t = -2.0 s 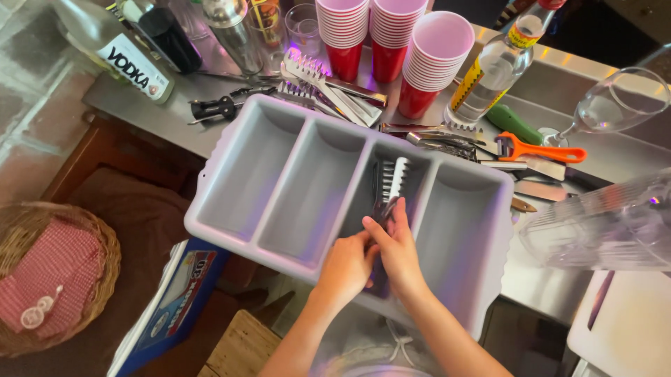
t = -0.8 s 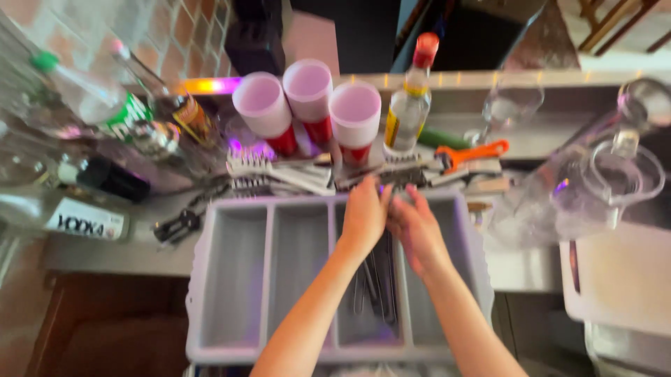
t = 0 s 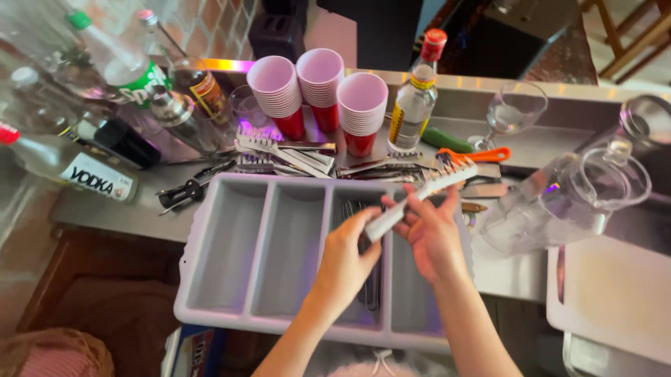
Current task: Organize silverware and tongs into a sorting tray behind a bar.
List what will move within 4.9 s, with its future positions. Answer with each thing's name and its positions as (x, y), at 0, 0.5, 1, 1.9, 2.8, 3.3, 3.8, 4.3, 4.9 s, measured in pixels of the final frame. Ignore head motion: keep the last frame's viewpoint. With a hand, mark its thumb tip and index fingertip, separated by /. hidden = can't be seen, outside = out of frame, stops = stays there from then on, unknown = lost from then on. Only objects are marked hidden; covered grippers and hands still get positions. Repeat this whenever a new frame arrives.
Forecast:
gray four-compartment cutlery tray: (325, 260) (325, 260) (325, 260) (325, 260) (325, 260) (325, 260) (319, 257) (309, 274) (263, 325)
toothed steel tongs: (419, 196) (397, 230) (353, 248) (298, 224) (326, 238) stops
left hand: (378, 239)/(376, 210) (366, 299)/(364, 260) (366, 325)/(342, 281) (313, 290)/(304, 274) (291, 281)/(295, 257) (263, 235)/(261, 217) (270, 254)/(253, 221) (247, 289)/(224, 268) (211, 375)/outside
right hand: (415, 200)/(445, 176) (386, 247)/(427, 199) (351, 260)/(385, 205) (288, 219)/(311, 181) (307, 232)/(320, 209) (350, 243)/(370, 225) (373, 245)/(396, 229) (366, 247)/(382, 246) (309, 270)/(322, 256)

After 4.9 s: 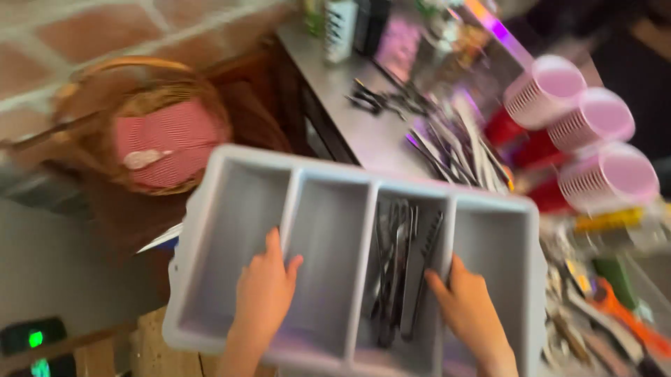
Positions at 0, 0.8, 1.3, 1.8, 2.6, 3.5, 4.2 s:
gray four-compartment cutlery tray: (360, 267) outside outside outside outside (224, 373) (187, 374)
left hand: (298, 259)/(274, 235) outside outside outside outside outside (233, 367)/outside
right hand: (426, 269)/(439, 267) (367, 350)/(364, 312) outside/(299, 343) outside/(216, 355) (207, 333)/(188, 324) (206, 328)/(193, 328) (185, 330)/(156, 318)

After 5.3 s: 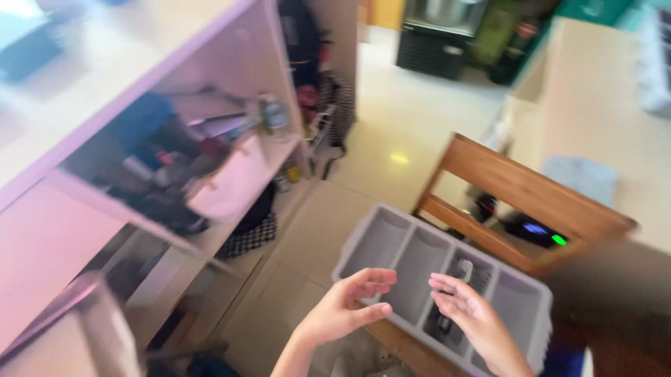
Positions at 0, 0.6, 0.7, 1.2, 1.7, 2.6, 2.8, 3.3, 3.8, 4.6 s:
toothed steel pasta tongs: hidden hidden hidden hidden outside outside outside outside outside (387, 307)
left hand: (390, 309)/(394, 275) (289, 376)/(281, 339) outside/(268, 373) outside outside outside outside outside outside (387, 361)/(367, 337)
right hand: (442, 301)/(435, 279) (335, 307)/(315, 295) (320, 322)/(298, 314) outside outside outside outside outside outside (390, 325)/(381, 312)

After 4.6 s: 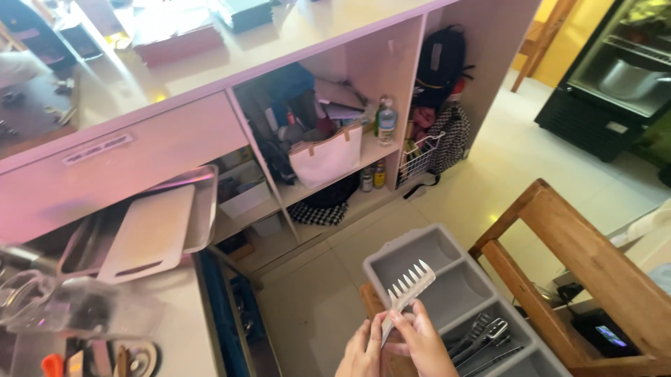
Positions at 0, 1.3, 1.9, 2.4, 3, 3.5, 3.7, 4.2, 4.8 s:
toothed steel pasta tongs: (403, 301) (415, 311) (417, 313) (430, 318) (488, 351) (483, 360) (484, 363) (477, 344) (477, 344)
left hand: (381, 349)/(374, 318) (401, 364)/(389, 329) (405, 367)/(393, 330) (416, 375)/(414, 333) outside/(464, 357) outside/(454, 375) outside/(461, 367) outside/(475, 360) (321, 363)/(312, 340)
right hand: (397, 314)/(396, 303) (411, 318)/(411, 311) (416, 320)/(415, 313) (427, 324)/(427, 317) (483, 352)/(485, 349) (485, 362)/(497, 366) (482, 360)/(493, 362) (492, 355)/(505, 350) (317, 323)/(309, 311)

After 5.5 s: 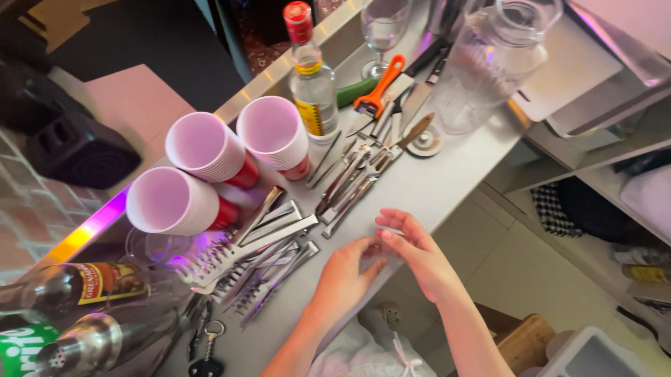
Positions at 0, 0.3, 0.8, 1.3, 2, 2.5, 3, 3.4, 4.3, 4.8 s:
bunch of slotted steel tongs: (354, 194) (354, 194) (355, 185) (351, 196) (343, 206) (414, 210) (541, 268) outside outside outside
slim reddish metal tongs: (338, 186) (338, 186) (338, 186) (335, 183) (332, 203) (404, 205) (527, 260) outside outside outside
left hand: (385, 264)/(381, 243) (346, 227)/(334, 206) (348, 221)/(327, 189) (350, 231)/(321, 201) (358, 246)/(336, 224) (405, 257)/(394, 232) (507, 272)/(507, 258) outside outside outside
right hand: (389, 234)/(382, 214) (363, 218)/(369, 202) (353, 209)/(368, 198) (348, 216)/(350, 213) (337, 224)/(344, 220) (395, 226)/(397, 211) (518, 269)/(514, 255) outside/(649, 368) outside outside

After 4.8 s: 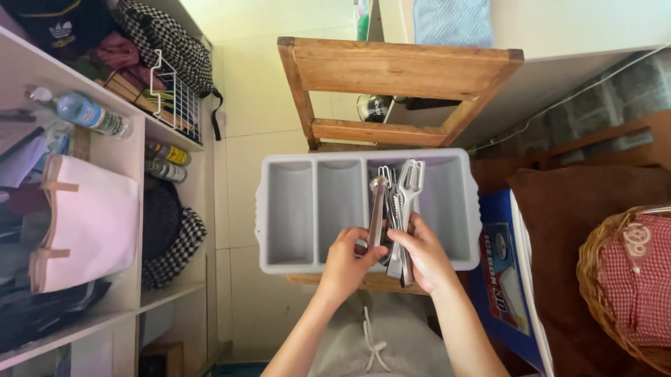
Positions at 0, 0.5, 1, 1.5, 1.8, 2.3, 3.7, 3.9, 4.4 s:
bunch of slotted steel tongs: (404, 218) (413, 222) (418, 223) (362, 228) (348, 226) (340, 223) (338, 231) (339, 230) (346, 227)
small steel ice tongs: (393, 220) (400, 224) (395, 229) (331, 241) (326, 233) (327, 214) stops
left hand: (383, 248)/(371, 240) (403, 258)/(384, 248) (395, 257)/(382, 250) (338, 267)/(328, 262) (334, 260)/(326, 251) (331, 242)/(335, 233) (330, 232)/(327, 222) (329, 237)/(325, 220) (339, 238)/(339, 225)
right hand: (393, 231)/(392, 213) (403, 236)/(403, 220) (408, 229)/(405, 223) (354, 238)/(361, 224) (339, 235)/(345, 229) (337, 228)/(336, 231) (337, 234)/(333, 230) (340, 233)/(337, 237) (345, 226)/(343, 233)

